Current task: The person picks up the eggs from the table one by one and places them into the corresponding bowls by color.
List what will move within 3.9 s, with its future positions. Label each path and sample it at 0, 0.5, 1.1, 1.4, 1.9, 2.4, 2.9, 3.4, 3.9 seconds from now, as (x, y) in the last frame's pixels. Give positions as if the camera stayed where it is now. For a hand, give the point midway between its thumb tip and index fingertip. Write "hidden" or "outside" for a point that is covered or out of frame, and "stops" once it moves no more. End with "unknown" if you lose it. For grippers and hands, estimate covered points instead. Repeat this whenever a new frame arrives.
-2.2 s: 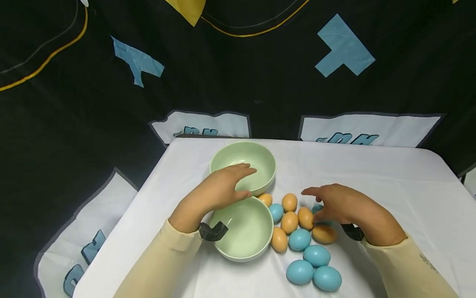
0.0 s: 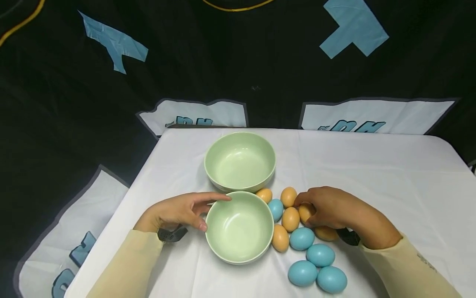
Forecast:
brown egg: (306, 214) (305, 213) (304, 212) (305, 211) (304, 211) (305, 208) (297, 207) (270, 221) (263, 225)
right hand: (294, 218) (294, 216) (292, 216) (292, 215) (292, 214) (293, 213) (285, 208) (259, 223) (255, 231)

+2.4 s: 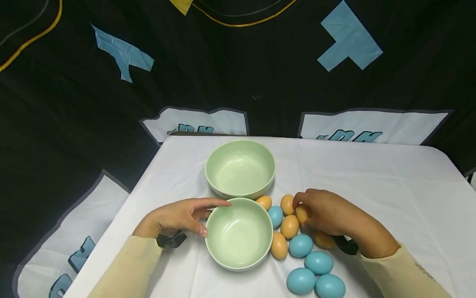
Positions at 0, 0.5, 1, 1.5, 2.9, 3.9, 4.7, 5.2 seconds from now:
brown egg: (303, 214) (296, 213) (269, 225) (262, 230) (240, 228) (238, 235) stops
right hand: (292, 219) (284, 214) (259, 228) (254, 236) (233, 238) (236, 248) (255, 220) (276, 207)

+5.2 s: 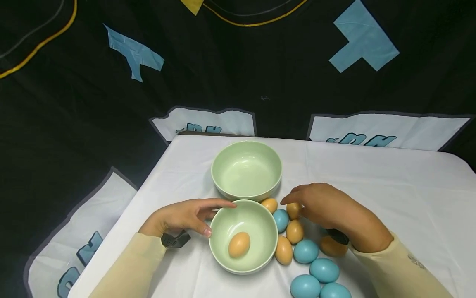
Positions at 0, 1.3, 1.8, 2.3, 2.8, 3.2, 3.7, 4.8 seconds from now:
brown egg: (294, 209) (292, 207) (293, 205) (292, 204) (292, 200) (293, 196) (282, 186) (260, 206)
right hand: (283, 210) (280, 208) (282, 205) (280, 204) (281, 200) (283, 198) (275, 198) (256, 220)

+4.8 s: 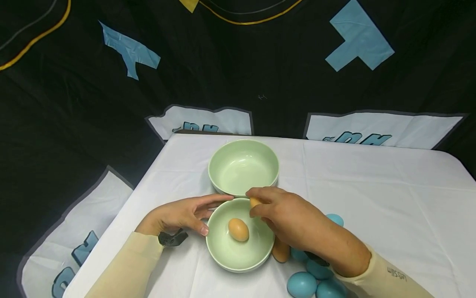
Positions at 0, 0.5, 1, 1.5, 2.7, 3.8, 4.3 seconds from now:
brown egg: (257, 204) (257, 201) (249, 206) (245, 212) (229, 230) hidden hidden
right hand: (253, 218) (254, 214) (244, 221) (242, 227) (226, 242) (225, 247) (224, 248)

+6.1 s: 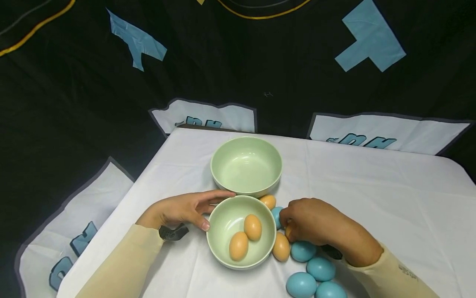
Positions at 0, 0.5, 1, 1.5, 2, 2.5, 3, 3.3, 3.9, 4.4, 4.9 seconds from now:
brown egg: (292, 230) (294, 222) (296, 213) (296, 213) (296, 212) (295, 213) (297, 206) (299, 202) (296, 192) (293, 189) (285, 191)
right hand: (284, 233) (285, 222) (286, 210) (285, 207) (284, 211) (283, 212) (283, 207) (285, 204) (284, 193) (281, 190) (273, 191)

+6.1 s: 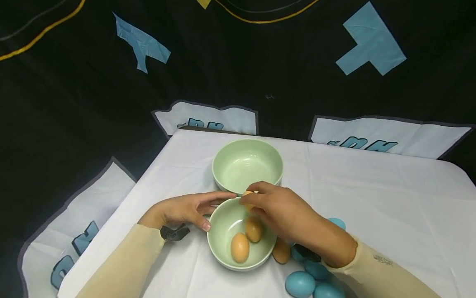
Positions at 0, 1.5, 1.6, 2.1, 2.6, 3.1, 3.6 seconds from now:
brown egg: (251, 201) (243, 229) (243, 230) (244, 230) stops
right hand: (241, 207) (236, 229) (236, 231) (242, 239) (275, 237) (274, 249) (273, 250)

